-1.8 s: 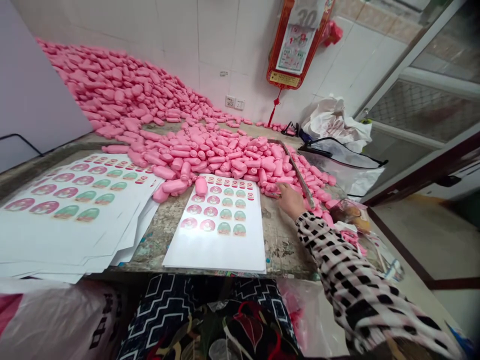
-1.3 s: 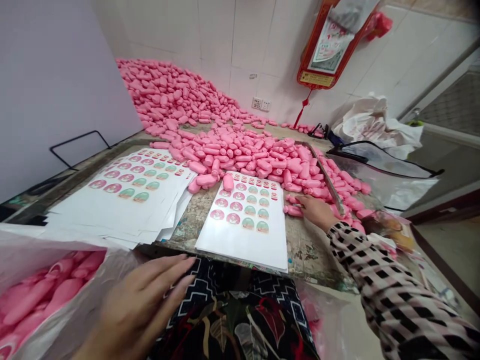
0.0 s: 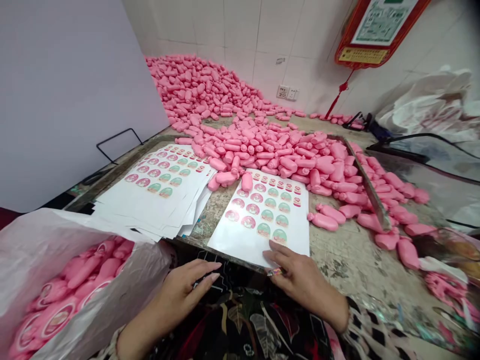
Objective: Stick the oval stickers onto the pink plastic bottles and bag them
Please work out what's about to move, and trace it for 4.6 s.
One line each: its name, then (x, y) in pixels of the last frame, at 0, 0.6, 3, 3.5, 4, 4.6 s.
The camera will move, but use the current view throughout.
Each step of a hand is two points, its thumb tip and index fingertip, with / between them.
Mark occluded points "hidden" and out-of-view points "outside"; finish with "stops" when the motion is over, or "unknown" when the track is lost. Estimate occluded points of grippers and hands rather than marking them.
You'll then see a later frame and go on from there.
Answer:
partly used sticker sheet: (263, 218) (266, 219) (162, 179) (161, 179) (157, 185) (157, 185)
left hand: (213, 280)/(224, 268) (261, 232)/(258, 224) (139, 194)/(140, 188) (128, 198)/(134, 192) (157, 211)/(159, 203) (172, 239)/(177, 220)
right hand: (275, 270)/(264, 255) (272, 249)/(265, 250) (262, 197)/(261, 191) (262, 198)/(261, 192) (262, 198)/(261, 192) (267, 193)/(264, 183)

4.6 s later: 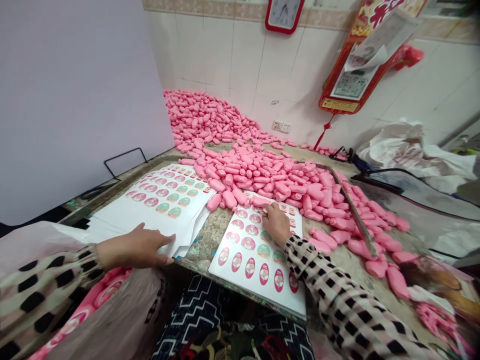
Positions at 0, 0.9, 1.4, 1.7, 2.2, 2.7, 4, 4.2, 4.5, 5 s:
pink plastic bottle: (260, 203) (275, 252) (268, 290) (282, 267) (299, 249) (297, 249) (297, 252) (297, 253) (270, 246) (260, 266)
pink oval sticker: hidden (293, 235) (293, 235) (293, 235) (293, 235) (293, 235) (294, 233) (302, 232) (300, 245) (262, 262)
left hand: (171, 258)/(176, 238) (282, 249)/(277, 238) (271, 281)/(271, 270) (287, 278)/(283, 270) (299, 260)/(298, 248) (298, 260)/(299, 246) (300, 266)/(302, 249) (299, 265)/(302, 247) (273, 226)/(276, 235) (255, 232)/(271, 246)
right hand: (264, 215)/(261, 205) (274, 254)/(270, 254) (322, 278)/(313, 269) (312, 246)/(308, 240) (306, 234)/(304, 234) (304, 233)/(302, 235) (302, 230)/(304, 234) (309, 229)/(313, 235) (308, 247)/(308, 249) (272, 263)/(275, 268)

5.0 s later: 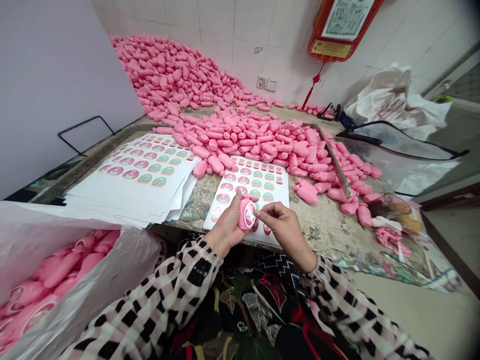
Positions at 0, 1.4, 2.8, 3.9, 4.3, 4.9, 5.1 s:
pink plastic bottle: (306, 195) (306, 195) (305, 196) (281, 225) stops
left hand: (241, 189)/(257, 199) (245, 192)/(262, 203) (220, 236)/(220, 217) (282, 232)/(285, 223) (282, 235)/(284, 218) (282, 234)/(288, 219) (282, 234)/(288, 219)
right hand: (257, 212)/(262, 216) (253, 208)/(259, 213) (301, 197)/(303, 198) (290, 203)/(290, 205) (289, 205)/(289, 207) (284, 205)/(290, 209) (285, 204)/(290, 207)

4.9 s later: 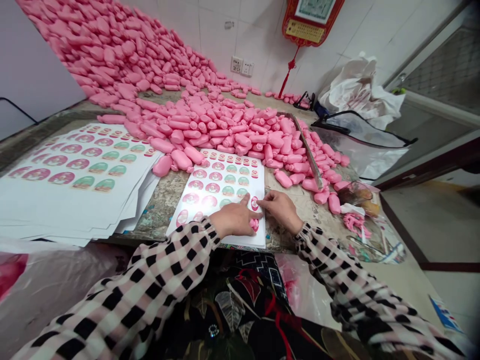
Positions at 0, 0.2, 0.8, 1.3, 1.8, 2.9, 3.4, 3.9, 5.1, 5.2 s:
pink plastic bottle: (254, 224) (255, 224) (239, 210) (214, 217) (214, 217) (211, 238) hidden hidden hidden hidden
pink plastic bottle: (283, 179) (283, 179) (283, 179) (283, 179) (283, 179) (283, 179) (279, 176) (270, 186) (252, 249) (251, 250)
pink oval sticker: (255, 203) (255, 203) (265, 193) (219, 216) (216, 217) (212, 238) hidden hidden hidden hidden
left hand: (256, 234)/(262, 216) (255, 234)/(263, 216) (251, 211)/(254, 202) (206, 191)/(227, 197) (211, 193)/(228, 197) (216, 215)/(225, 213) unknown
right hand: (259, 201)/(265, 205) (259, 200)/(265, 203) (269, 192)/(276, 197) (225, 215)/(234, 219) (222, 216)/(230, 220) (218, 215)/(221, 227) (280, 176)/(281, 174) (266, 186)/(266, 183) (265, 220)/(265, 222) (264, 221)/(265, 223)

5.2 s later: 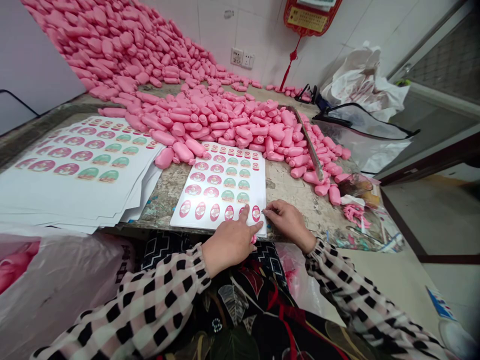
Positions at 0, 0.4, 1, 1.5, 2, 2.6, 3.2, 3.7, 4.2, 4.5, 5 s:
pink plastic bottle: (253, 239) (253, 237) (253, 238) (220, 226) (215, 229) (216, 231) (219, 240) hidden hidden hidden hidden
pink plastic bottle: (298, 172) (298, 172) (298, 172) (298, 172) (298, 172) (298, 172) (298, 172) (296, 172) (292, 176) (227, 227) (232, 229)
pink oval sticker: (256, 213) (256, 213) (258, 208) (238, 212) (224, 224) (224, 227) (225, 237) hidden hidden hidden hidden
left hand: (255, 247)/(263, 223) (256, 244)/(268, 221) (254, 245)/(267, 223) (226, 196)/(241, 203) (219, 195)/(238, 202) (220, 197)/(240, 204) (227, 215)/(238, 214) unknown
right hand: (265, 211)/(266, 213) (260, 212)/(266, 215) (260, 206)/(268, 206) (249, 210)/(256, 214) (231, 223)/(237, 225) (232, 227)/(241, 222) (230, 216)/(229, 226) (295, 178)/(292, 172) (285, 186)/(280, 173) (243, 250)/(228, 229) (256, 213)/(254, 213)

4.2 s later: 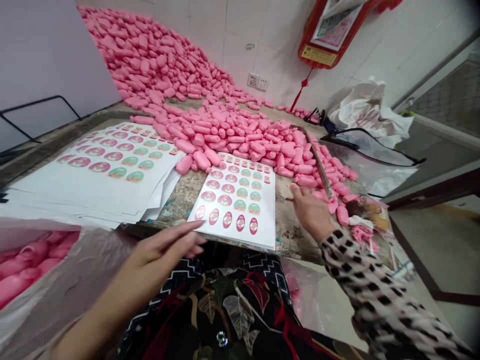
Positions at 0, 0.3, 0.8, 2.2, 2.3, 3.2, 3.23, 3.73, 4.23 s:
pink plastic bottle: (304, 191) (244, 234) (246, 237) (252, 249) (252, 249) (219, 237) (218, 237) (219, 238) (223, 241)
pink oval sticker: (253, 225) (253, 225) (253, 225) (254, 224) (253, 225) (226, 236) (226, 236) (220, 238) (223, 244)
right hand: (296, 201)/(291, 187) (256, 258)/(243, 236) (267, 224)/(265, 224) (259, 224)/(264, 228) (259, 223)/(263, 227) (238, 234)/(244, 236) (237, 235)/(242, 237) (230, 234)/(235, 237) (229, 233)/(234, 231)

